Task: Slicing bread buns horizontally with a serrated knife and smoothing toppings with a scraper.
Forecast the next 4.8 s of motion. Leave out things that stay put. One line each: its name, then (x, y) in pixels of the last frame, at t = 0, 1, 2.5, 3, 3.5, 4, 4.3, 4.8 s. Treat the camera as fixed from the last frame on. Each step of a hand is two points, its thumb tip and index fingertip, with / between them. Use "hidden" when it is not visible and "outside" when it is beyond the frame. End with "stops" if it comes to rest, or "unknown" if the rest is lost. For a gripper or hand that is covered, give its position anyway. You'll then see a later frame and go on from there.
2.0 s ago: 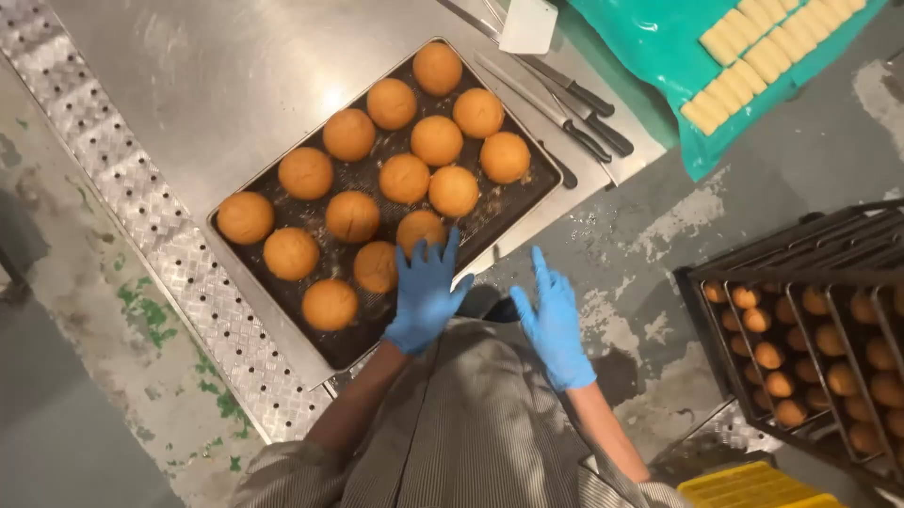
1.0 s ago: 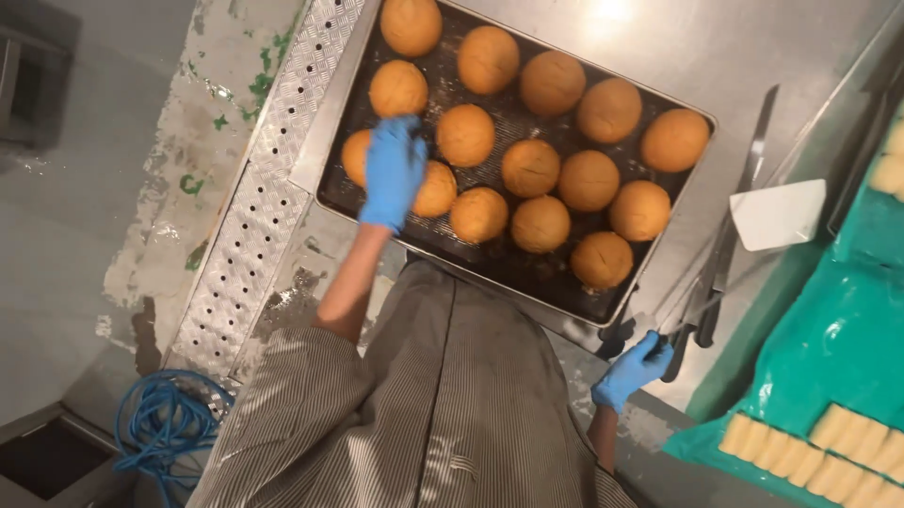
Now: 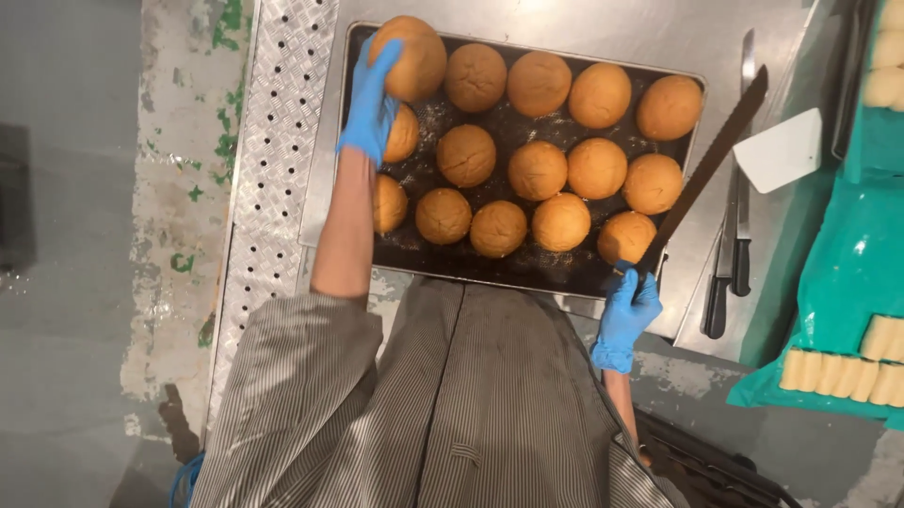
long serrated bread knife: (696, 183) (507, 183) (536, 213) (526, 121) (529, 104) (497, 82) (484, 104) (536, 223)
round golden bun: (407, 58) (461, 107) (378, 74) (497, 149) (508, 155) (504, 141) (498, 132) (361, 60)
left hand: (399, 52)/(398, 36) (432, 111)/(470, 78) (321, 82)/(380, 54) (450, 117)/(508, 85) (470, 134)/(512, 109) (462, 123)/(506, 104) (446, 110)/(499, 72) (303, 66)/(354, 39)
right hand: (631, 271)/(622, 265) (525, 282)/(521, 287) (565, 303)/(568, 306) (528, 243)/(520, 251) (529, 223)/(521, 229) (517, 226)/(513, 233) (510, 239)/(510, 245) (576, 302)/(568, 301)

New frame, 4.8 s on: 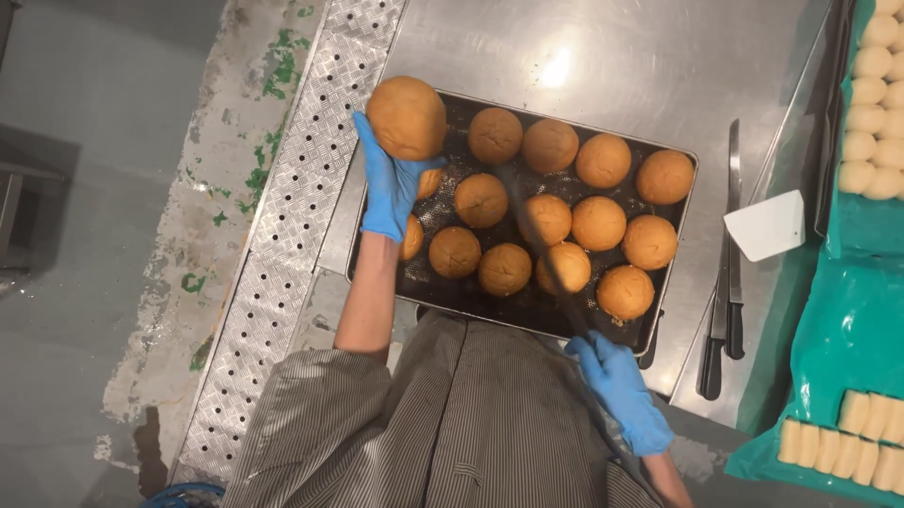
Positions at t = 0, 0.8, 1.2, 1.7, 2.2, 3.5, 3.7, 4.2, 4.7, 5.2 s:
long serrated bread knife: (547, 265) (515, 217) (510, 212) (513, 201) (503, 216) (555, 241) (561, 215) (534, 224) (524, 227) (524, 230)
round golden bun: (405, 119) (480, 145) (480, 145) (502, 175) (476, 129) (439, 128) stops
round golden bun: (494, 135) hidden hidden hidden hidden (499, 157) (529, 174) (522, 164) (515, 171) (526, 178)
left hand: (356, 119)/(399, 102) (439, 134)/(472, 99) (435, 130)/(477, 110) (458, 155)/(501, 134) (429, 101)/(467, 80) (492, 148)/(489, 136) (493, 151)/(531, 151) (492, 146)/(533, 138) (477, 158)/(524, 141) (482, 169)/(528, 134)
right hand: (580, 346)/(572, 345) (529, 315)/(523, 322) (520, 312)/(517, 318) (528, 303)/(524, 306) (522, 293)/(521, 301) (557, 320)/(547, 328) (554, 299)/(543, 305) (538, 318)/(536, 325) (531, 322)/(533, 324) (535, 311)/(536, 314)

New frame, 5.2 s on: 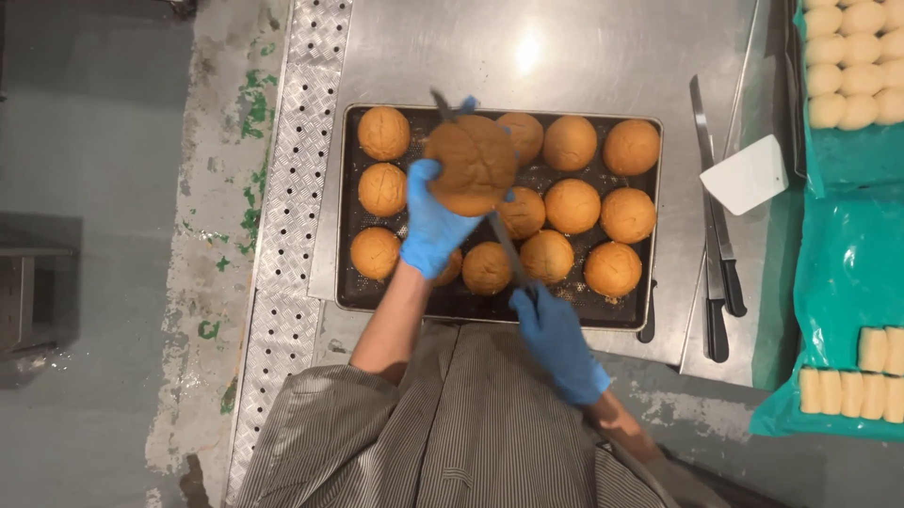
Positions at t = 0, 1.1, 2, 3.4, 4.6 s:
long serrated bread knife: (493, 214) (523, 149) (481, 142) (492, 145) (477, 174)
round golden bun: (469, 165) (502, 173) (488, 181) (444, 155) (420, 146)
left hand: (433, 163)/(474, 118) (460, 158)/(504, 149) (442, 172)/(477, 155) (406, 136)/(438, 94) (407, 131)/(447, 96)
right hand: (518, 294)/(521, 297) (533, 257)/(523, 259) (513, 261)/(512, 266) (510, 267)/(501, 271) (503, 263)/(500, 262)

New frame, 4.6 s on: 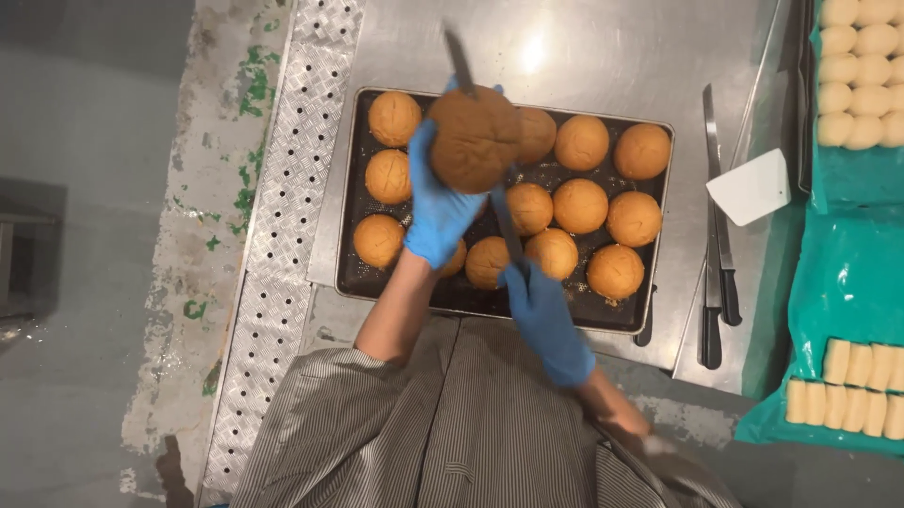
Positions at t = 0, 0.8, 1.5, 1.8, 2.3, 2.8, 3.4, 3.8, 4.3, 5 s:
long serrated bread knife: (493, 176) (593, 252) (610, 237) (590, 221) (577, 166) (557, 151) (505, 224) (569, 194) (526, 188) (519, 146)
round golden bun: (473, 138) (454, 119) (460, 123) stops
round golden bun: (533, 135) (533, 135) (535, 144) (541, 151) (579, 180) (557, 174) (477, 119) (490, 128) (508, 146) (521, 166)
left hand: (431, 127)/(472, 97) (428, 96)/(448, 97) (533, 145)/(509, 120) (503, 132)/(523, 132) (538, 152)/(577, 152) (517, 185)/(523, 157) (421, 102)/(467, 63) (418, 109)/(469, 82) (459, 127)/(501, 110) (476, 152)/(520, 147)
right hand: (511, 267)/(508, 266) (595, 331)/(586, 334) (597, 318)/(580, 322) (582, 305)/(571, 307) (564, 263)/(556, 272) (550, 259)/(553, 265) (539, 304)/(540, 307) (567, 300)/(559, 300) (539, 287)/(533, 291) (525, 268)/(521, 275)

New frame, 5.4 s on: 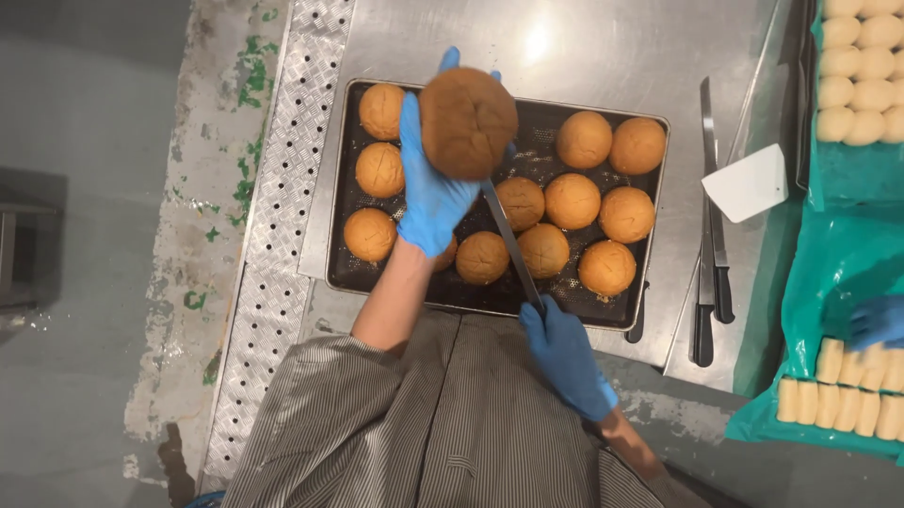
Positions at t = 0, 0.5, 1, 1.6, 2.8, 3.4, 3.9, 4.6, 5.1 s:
long serrated bread knife: (497, 214) (553, 185) (545, 161) (512, 207) (600, 281) (643, 262) (633, 251) (586, 163) (549, 150)
round golden bun: (468, 123) (503, 138) (543, 153) (509, 109) (553, 102) (551, 129) stops
round golden bun: (583, 140) (583, 140) (583, 140) (583, 140) (583, 140) (548, 131) (564, 130) (576, 171) (544, 188)
left hand: (405, 98)/(452, 58) (439, 121)/(470, 100) (469, 131)/(505, 104) (440, 101)/(465, 70) (495, 76)/(525, 87) (535, 117)/(515, 118) (541, 123)/(530, 106) (535, 150)/(575, 128) (506, 176)/(553, 160)
right hand: (526, 309)/(530, 313) (558, 296)/(546, 297) (538, 274)/(528, 281) (525, 298)/(519, 301) (598, 362)/(589, 368) (637, 342)/(625, 344) (625, 329)/(613, 333) (574, 265)/(565, 270) (550, 258)/(552, 266)

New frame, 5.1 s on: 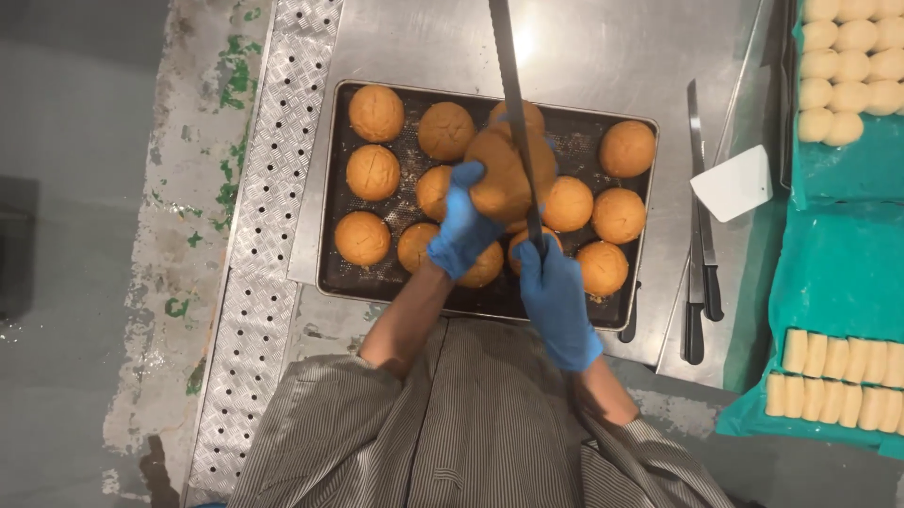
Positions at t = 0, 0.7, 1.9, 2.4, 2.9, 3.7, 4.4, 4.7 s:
long serrated bread knife: (520, 134) (483, 214) (528, 107) (497, 121) (472, 116) (496, 139) (496, 109) (468, 182)
round golden bun: (508, 174) (420, 132) (497, 152) (491, 161) (466, 147) (434, 142) (458, 144) (407, 119)
left hand: (476, 161)/(524, 144) (383, 127)/(428, 82) (468, 137)/(498, 102) (453, 145)/(482, 112) (430, 129)/(475, 95) (399, 128)/(447, 107) (431, 139)/(452, 93) (371, 118)/(392, 74)
right hand: (523, 244)/(526, 252) (519, 289)/(526, 286) (530, 224)/(524, 231) (515, 235)/(512, 242) (503, 238)/(503, 241) (512, 256)/(504, 256) (505, 228)/(496, 234) (494, 288)/(491, 293)

